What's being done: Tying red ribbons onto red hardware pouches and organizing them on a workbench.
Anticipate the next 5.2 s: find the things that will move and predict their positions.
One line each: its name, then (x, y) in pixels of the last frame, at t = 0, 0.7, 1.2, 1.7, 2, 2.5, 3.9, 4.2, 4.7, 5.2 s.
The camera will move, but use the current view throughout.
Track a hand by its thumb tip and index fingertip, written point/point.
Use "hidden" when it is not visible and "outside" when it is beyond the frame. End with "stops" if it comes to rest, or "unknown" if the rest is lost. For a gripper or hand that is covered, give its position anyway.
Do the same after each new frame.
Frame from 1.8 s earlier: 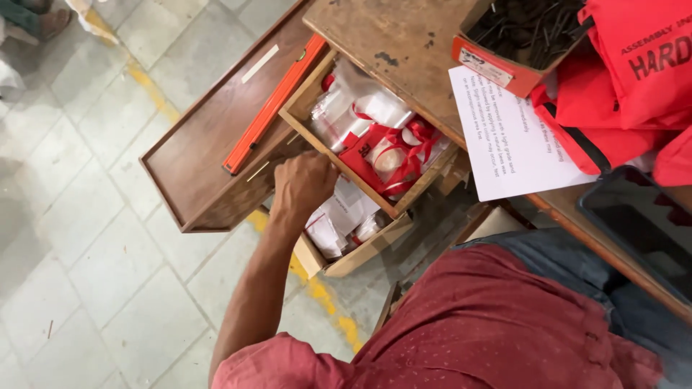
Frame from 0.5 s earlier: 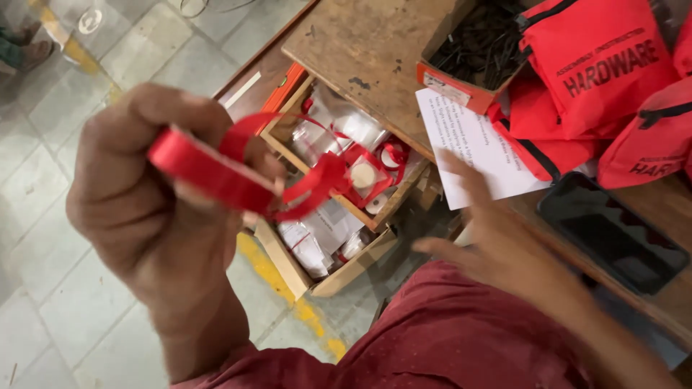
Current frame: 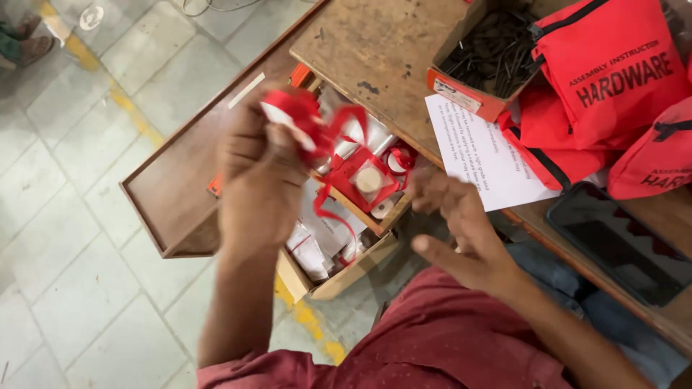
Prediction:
red ribbon spool: (294, 122) (372, 151) (384, 174) (367, 190) (369, 198) (369, 198) hidden hidden hidden hidden
red ribbon strand: (328, 194) (428, 241) (392, 238) (480, 317) (483, 298) (481, 288) outside (661, 319) (592, 289) (597, 291)
wooden drawer: (357, 168) (357, 168) (357, 168) (357, 168) (357, 168) (426, 137) hidden hidden hidden hidden
left hand: (281, 121)/(287, 93) (369, 152)/(384, 146) (381, 174)/(385, 155) (351, 187)/(358, 170) (360, 191)/(362, 168) (351, 206)/(364, 176) (597, 356)/(648, 367) outside (665, 382)/(663, 378) outside
right hand: (409, 242)/(413, 205) (438, 292)/(435, 252) (408, 297)/(394, 277) outside outside (562, 386)/(563, 365) outside outside outside outside

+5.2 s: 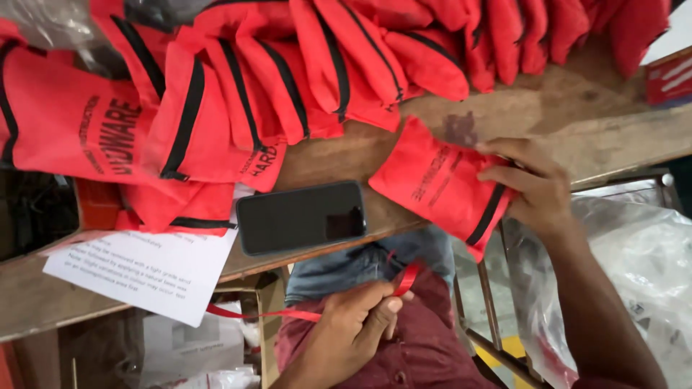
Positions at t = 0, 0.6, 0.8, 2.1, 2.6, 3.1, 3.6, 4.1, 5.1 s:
red ribbon strand: (297, 314) (323, 318) (354, 314) (346, 285) (343, 277) (378, 284) (355, 297) (341, 289) (339, 287)
left hand: (399, 300)/(404, 298) (444, 298)/(451, 285) (465, 321)/(473, 308) (456, 307)/(456, 299) (435, 307)/(430, 271) (452, 315)/(451, 308) (472, 264)/(442, 244) (443, 259)/(420, 239) (440, 258)/(447, 258)
right hand: (490, 190)/(489, 174) (525, 225)/(524, 207) (507, 286)/(477, 278) (457, 325)/(468, 277) (458, 295)/(461, 280) (467, 314)/(465, 298) (511, 267)/(501, 261) (479, 216)/(469, 212) (480, 218)/(470, 213)

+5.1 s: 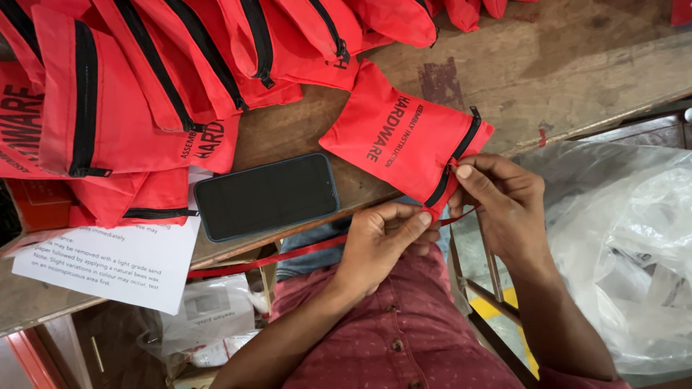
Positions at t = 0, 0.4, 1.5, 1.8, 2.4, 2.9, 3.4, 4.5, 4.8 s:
red ribbon strand: (314, 249) (314, 248) (315, 245) (309, 246) (304, 246) (332, 238) (316, 231) (259, 279) (240, 271)
red hardware pouch: (407, 136) (407, 136) (412, 135) (416, 139) (422, 139) (424, 138) (450, 124) (389, 234) (402, 352)
left hand: (422, 217)/(432, 216) (421, 212)/(429, 217) (418, 215)/(425, 220) (419, 216)/(417, 205) (416, 222)/(414, 211) (405, 229)/(416, 204) (409, 209)/(422, 207) (382, 264)/(399, 267) (404, 298)/(413, 284)
right hand: (467, 172)/(457, 166) (470, 176)/(459, 169) (440, 231)/(456, 215) (433, 225)/(441, 225) (428, 227)/(427, 197) (410, 216)/(407, 215) (442, 206)/(449, 191) (458, 237)/(459, 229) (440, 306)/(447, 300)

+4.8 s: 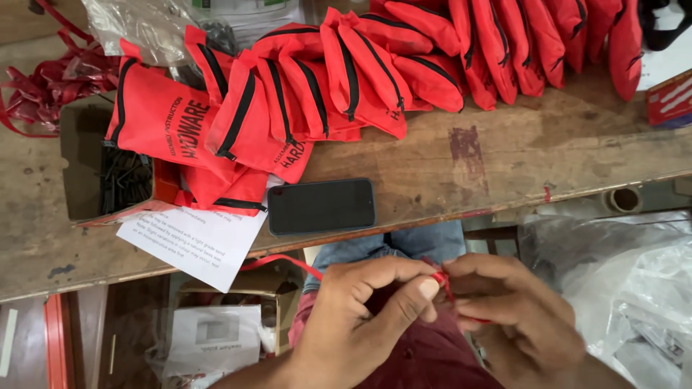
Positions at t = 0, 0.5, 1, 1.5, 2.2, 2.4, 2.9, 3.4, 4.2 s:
red ribbon strand: (297, 263) (304, 286) (339, 258) (351, 255) (317, 251) (315, 271) (341, 252) (323, 261) (326, 253)
red hardware pouch: (438, 283) (397, 265) (398, 242) (404, 251) (399, 248) (407, 248) (412, 247) (403, 249) (388, 249)
left hand: (431, 288)/(437, 282) (432, 293)/(444, 282) (429, 285)/(424, 274) (423, 269)/(421, 258) (416, 270)/(415, 273) (412, 262)/(423, 273) (417, 271)/(420, 270) (424, 281)/(436, 275) (420, 270)/(418, 259)
right hand: (459, 310)/(465, 299) (452, 297)/(449, 285) (429, 255)/(427, 254) (432, 249)/(424, 255) (418, 276)/(424, 262) (423, 274)/(440, 257) (460, 236)/(464, 238) (430, 279)/(436, 277) (432, 255)/(427, 253)

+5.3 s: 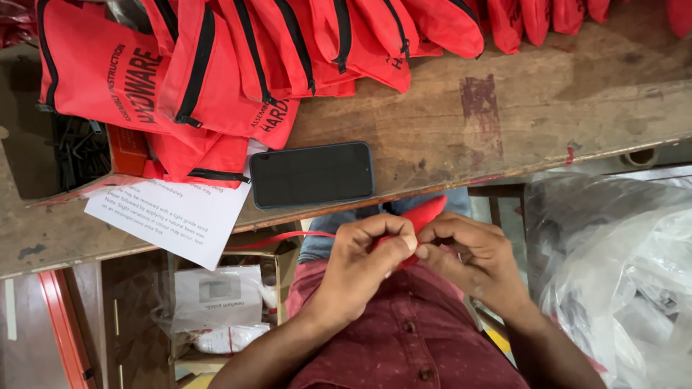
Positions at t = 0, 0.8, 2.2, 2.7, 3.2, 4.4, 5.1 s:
red ribbon strand: (308, 233) (310, 231) (452, 216) (447, 224) (451, 227) (466, 295) (482, 258)
red hardware pouch: (419, 221) (418, 213) (558, 101) stops
wooden-handled knife: hidden hidden outside outside hidden (497, 309) (501, 280)
left hand: (409, 241)/(412, 244) (417, 242)/(423, 240) (415, 247)/(414, 248) (410, 252)/(412, 251) (413, 262)/(418, 260) (458, 302)/(475, 234) (466, 304)/(482, 243)
right hand: (424, 253)/(423, 240) (449, 231)/(459, 222) outside outside outside (513, 327)/(510, 307) (511, 288)/(504, 284)

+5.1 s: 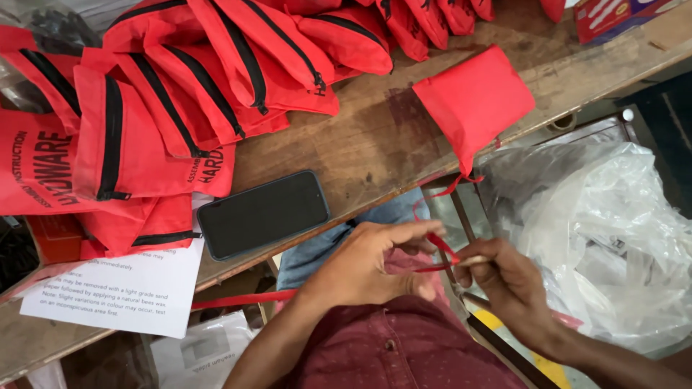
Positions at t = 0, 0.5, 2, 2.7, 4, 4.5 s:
red ribbon strand: (441, 245) (412, 229) (413, 223) (364, 251) (552, 125) outside
red hardware pouch: (475, 103) (475, 103) (475, 103) (475, 103) (643, 23) outside
wooden-handled knife: (460, 263) (440, 219) (439, 211) (605, 141) (436, 57) (436, 57)
left hand: (433, 294)/(437, 232) (410, 263)/(413, 237) (418, 244)/(387, 242) (391, 270)/(370, 202) unknown
right hand: (474, 266)/(468, 264) (458, 231)/(448, 228) (449, 220)/(439, 221) (567, 160)/(559, 173) (689, 56)/outside outside

